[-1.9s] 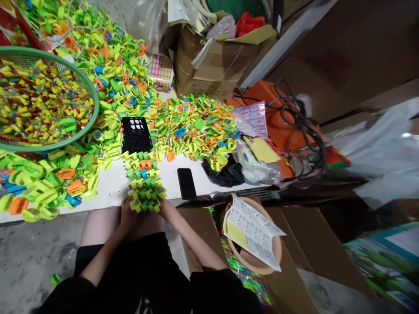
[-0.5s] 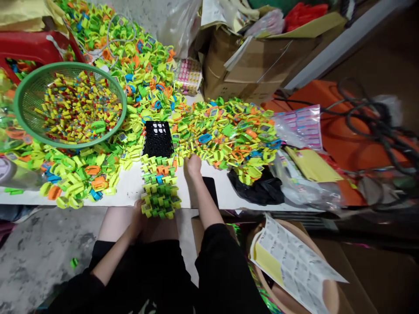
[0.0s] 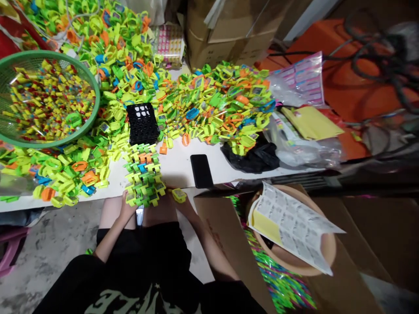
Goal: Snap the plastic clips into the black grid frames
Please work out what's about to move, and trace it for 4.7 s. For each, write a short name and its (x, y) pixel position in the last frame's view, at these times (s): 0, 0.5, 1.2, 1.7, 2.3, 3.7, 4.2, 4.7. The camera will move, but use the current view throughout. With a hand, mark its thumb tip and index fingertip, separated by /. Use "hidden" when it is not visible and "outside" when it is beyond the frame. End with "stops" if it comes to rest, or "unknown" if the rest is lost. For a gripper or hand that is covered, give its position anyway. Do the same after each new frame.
grid frame filled with clips: (147, 175) (143, 175) (145, 176) (146, 176) (149, 176) (147, 178) (152, 180) (128, 189)
yellow plastic clip: (179, 195) (167, 201) (163, 200) (165, 201) (169, 199) (167, 200) (175, 200) (145, 210)
right hand: (168, 194)/(166, 189) (159, 201)/(154, 193) (161, 196)/(151, 193) (164, 200)/(155, 196) (167, 197)/(162, 196) (159, 193)/(153, 192) (162, 197)/(159, 193) (144, 210)/(139, 204)

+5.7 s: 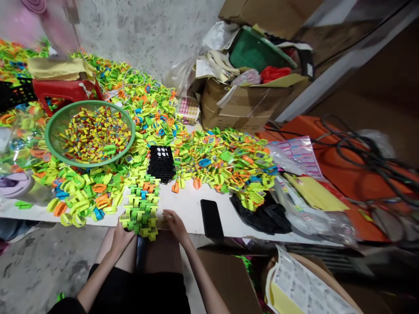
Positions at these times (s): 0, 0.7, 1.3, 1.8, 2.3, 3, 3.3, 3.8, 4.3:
grid frame filled with clips: (142, 206) (137, 198) (137, 202) stops
yellow plastic clip: (153, 234) (147, 224) (148, 230) stops
black grid frame: (161, 162) (167, 163) (172, 176) (179, 217) (170, 218) stops
orange plastic clip: (175, 188) (175, 188) (175, 188) (175, 188) (175, 188) (174, 194) (173, 187) (171, 195) (168, 193)
left hand: (135, 226)/(130, 217) (132, 220)/(132, 219) (133, 226)/(132, 223) (129, 230)/(119, 222) (171, 251)/(175, 233) (180, 243)/(178, 221) stops
right hand: (166, 215)/(163, 211) (171, 177)/(169, 175) (180, 192)/(177, 188) (190, 242)/(184, 233) (189, 209)/(184, 200) (178, 189)/(174, 189) (168, 189)/(170, 187) (164, 194)/(165, 194) (162, 195)/(165, 200)

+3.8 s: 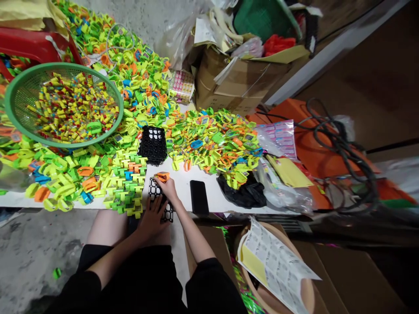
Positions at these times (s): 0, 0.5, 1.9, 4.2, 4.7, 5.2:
black grid frame: (161, 199) (160, 200) (160, 207) stops
orange plastic clip: (162, 177) (158, 175) (153, 179) stops
purple-lidded drink bottle: (10, 179) (10, 179) (10, 179) hidden hidden outside
left hand: (170, 221)/(168, 201) (171, 222)/(168, 201) (43, 209)/(12, 209) unknown
right hand: (155, 177)/(155, 176) (152, 178)/(155, 182) (154, 187)/(157, 182) (167, 199)/(168, 196) unknown

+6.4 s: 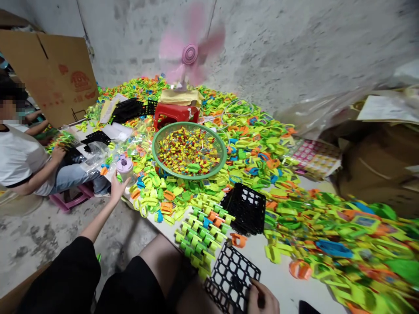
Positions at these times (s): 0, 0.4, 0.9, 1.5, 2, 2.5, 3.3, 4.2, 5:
black grid frame: hidden (232, 280) (235, 269) (239, 268) (242, 277) (240, 278) (239, 279) (239, 277) (243, 280)
orange plastic clip: hidden (237, 237) (236, 228) (239, 225) (242, 233) stops
yellow plastic clip: hidden hidden hidden (267, 236) (279, 256) (260, 258) (253, 245) (249, 244) (252, 243)
left hand: (130, 179)/(119, 170) (149, 224)/(149, 212) (196, 291)/(215, 293) (210, 285)/(226, 283) (216, 298)/(230, 287) (213, 295)/(230, 281) (209, 290)/(228, 281) (234, 249)/(234, 233) (237, 242)/(238, 235)

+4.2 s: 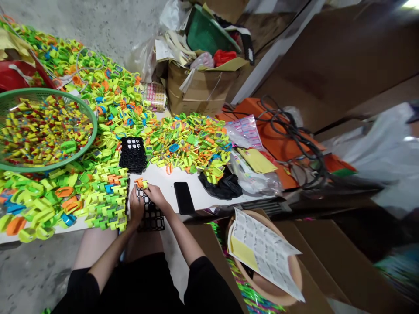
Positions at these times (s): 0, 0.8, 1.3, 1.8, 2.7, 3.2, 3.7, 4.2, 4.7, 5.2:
black grid frame: (150, 209) (152, 209) (154, 213) stops
orange plastic clip: (139, 182) (139, 183) (139, 188) stops
orange plastic clip: (169, 168) (169, 168) (169, 168) (169, 168) (169, 168) (169, 168) (169, 169) (177, 172) (170, 182) (166, 191)
left hand: (140, 196)/(136, 185) (140, 190)/(139, 185) (147, 191)/(143, 188) stops
right hand: (143, 189)/(141, 189) (154, 182)/(152, 181) (208, 166)/(211, 165) unknown

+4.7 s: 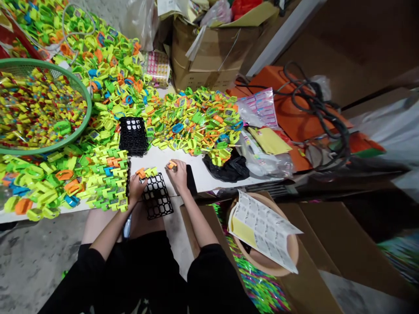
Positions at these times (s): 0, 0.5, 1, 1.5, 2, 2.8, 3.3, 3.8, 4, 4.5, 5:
orange plastic clip: (172, 165) (167, 174) (159, 173) stops
yellow plastic clip: hidden hidden hidden hidden hidden (183, 151) (171, 172) (165, 174) stops
right hand: (169, 167)/(170, 162) (158, 174)/(156, 173) (156, 175)/(154, 176) (156, 175)/(152, 177) (161, 152)/(157, 150) (174, 151)/(177, 151) (162, 173)/(161, 172) (163, 175)/(162, 179) (163, 175)/(162, 178) (160, 175)/(155, 172) (158, 175)/(154, 175)

